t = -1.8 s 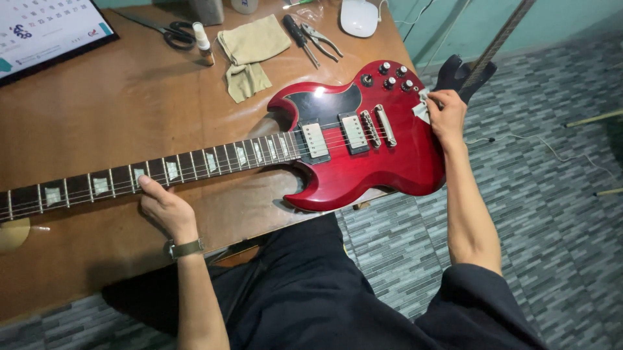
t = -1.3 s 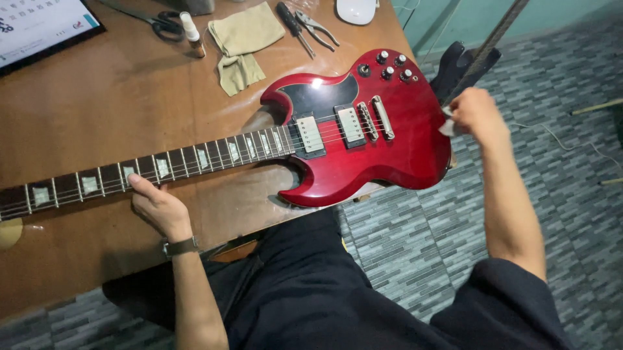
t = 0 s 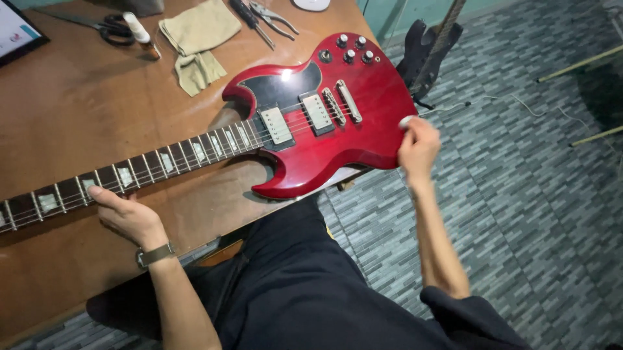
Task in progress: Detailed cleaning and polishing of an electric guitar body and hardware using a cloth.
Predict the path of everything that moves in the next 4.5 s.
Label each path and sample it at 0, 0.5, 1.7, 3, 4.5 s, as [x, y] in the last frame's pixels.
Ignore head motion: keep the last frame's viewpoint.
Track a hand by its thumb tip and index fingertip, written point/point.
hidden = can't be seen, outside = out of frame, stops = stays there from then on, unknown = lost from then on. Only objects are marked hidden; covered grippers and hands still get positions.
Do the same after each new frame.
small white polishing cloth: [407, 123] [340, 142] [356, 148] [418, 148] [431, 124]
left hand: [89, 192]/[125, 204] [87, 195]/[120, 207] [89, 197]/[90, 186] [91, 196]/[79, 194] [90, 198]/[74, 195]
right hand: [406, 134]/[401, 124] [345, 145]/[343, 137] [358, 153]/[353, 155] [421, 143]/[422, 139] [427, 121]/[419, 113]

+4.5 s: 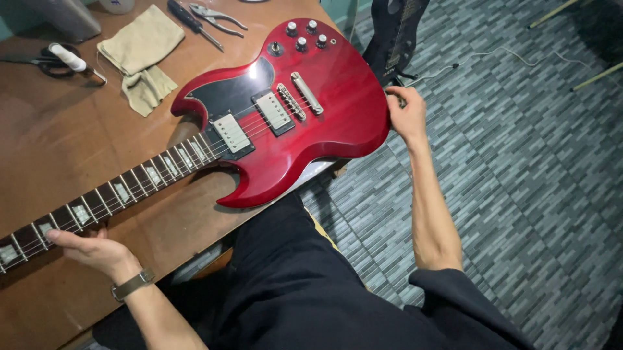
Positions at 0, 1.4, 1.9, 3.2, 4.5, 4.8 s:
small white polishing cloth: [399, 100] [390, 123] [378, 88] [383, 127] [265, 171] [260, 177]
left hand: [52, 239]/[43, 235] [53, 240]/[45, 236] [55, 240]/[45, 235] [57, 240]/[52, 235] [53, 236]/[92, 237] [64, 231]/[94, 220]
right hand: [394, 97]/[385, 90] [393, 126]/[407, 106] [391, 92]/[376, 84] [385, 130]/[384, 130] [253, 203]/[246, 180] [244, 213]/[245, 180]

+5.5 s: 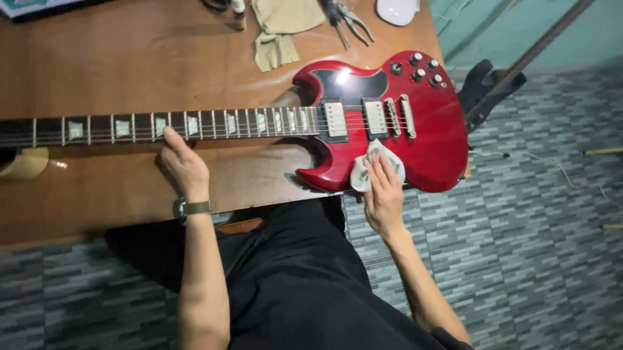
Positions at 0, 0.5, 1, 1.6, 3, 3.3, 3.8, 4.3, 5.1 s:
small white polishing cloth: [377, 165] [368, 156] [366, 163] [340, 163] [386, 171] [348, 163] [436, 149] [414, 99] [300, 77]
left hand: [165, 136]/[189, 138] [162, 135]/[187, 137] [165, 135]/[190, 138] [164, 133]/[189, 144] [163, 134]/[181, 139] [164, 134]/[187, 145] [165, 135]/[181, 158] [167, 139]/[193, 148] [169, 137]/[192, 142]
right hand: [361, 184]/[360, 162] [340, 181]/[352, 149] [354, 183]/[353, 157] [318, 184]/[310, 163] [361, 182]/[374, 163] [328, 175]/[339, 152] [427, 154]/[446, 135] [419, 97]/[422, 89] [305, 93]/[300, 92]

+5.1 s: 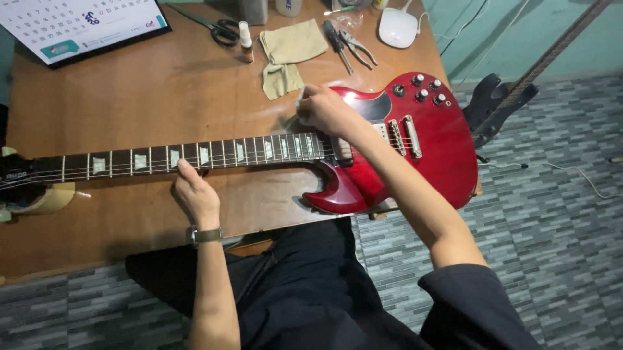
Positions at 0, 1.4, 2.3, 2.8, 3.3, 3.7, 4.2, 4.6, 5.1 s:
small white polishing cloth: [301, 103] [370, 91] [297, 95] [373, 94] [391, 103] [365, 96] [322, 110] [317, 102] [338, 89]
right hand: [306, 117]/[301, 117] [367, 103]/[362, 101] [303, 111]/[299, 113] [378, 100]/[380, 96] [396, 115]/[392, 114] [364, 110]/[357, 100] [328, 120]/[322, 116] [318, 119]/[316, 114] [337, 96]/[334, 96]

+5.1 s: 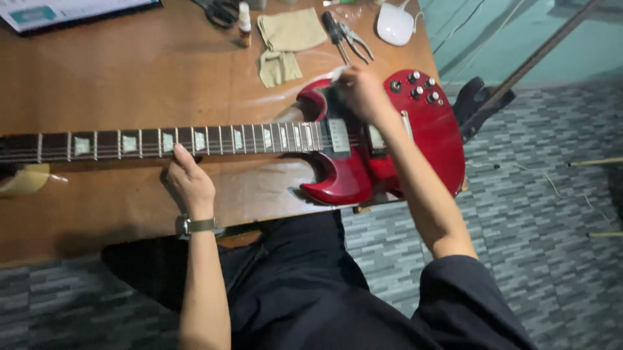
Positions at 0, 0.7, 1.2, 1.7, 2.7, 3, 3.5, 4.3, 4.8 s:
small white polishing cloth: [341, 78] [332, 150] [329, 146] [353, 161] [397, 170] [357, 171] [368, 160] [362, 139] [364, 142]
left hand: [175, 148]/[195, 162] [173, 150]/[196, 152] [172, 149]/[195, 153] [173, 147]/[197, 152] [174, 149]/[193, 149] [173, 150]/[193, 154] stops
right hand: [339, 86]/[336, 86] [327, 161]/[323, 157] [322, 158]/[318, 157] [355, 174]/[347, 169] [391, 176]/[392, 170] [357, 179]/[360, 175] [340, 187]/[358, 160] [335, 162]/[354, 147] [337, 166]/[357, 137]

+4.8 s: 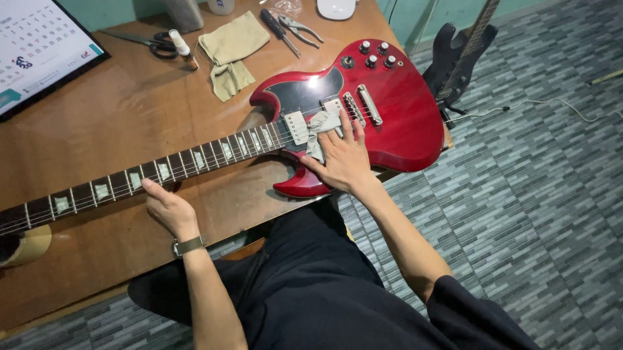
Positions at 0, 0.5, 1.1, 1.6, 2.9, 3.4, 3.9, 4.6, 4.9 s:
small white polishing cloth: [322, 130] [387, 144] [397, 95] [397, 125] [417, 91] [397, 85] [390, 76] [408, 106] [398, 100]
left hand: [144, 186]/[169, 186] [146, 186]/[170, 184] [145, 186]/[167, 191] [143, 185]/[164, 204] [145, 188]/[133, 188] [146, 188]/[138, 188] [146, 189]/[137, 187] [146, 187]/[164, 191] [146, 184]/[167, 200]
right hand: [300, 160]/[316, 126] [361, 159]/[377, 151] [396, 106]/[390, 100] [402, 138]/[390, 129] [422, 84]/[418, 80] [391, 105]/[389, 85] [387, 80]/[382, 91] [395, 129]/[382, 105] [394, 114]/[390, 99]

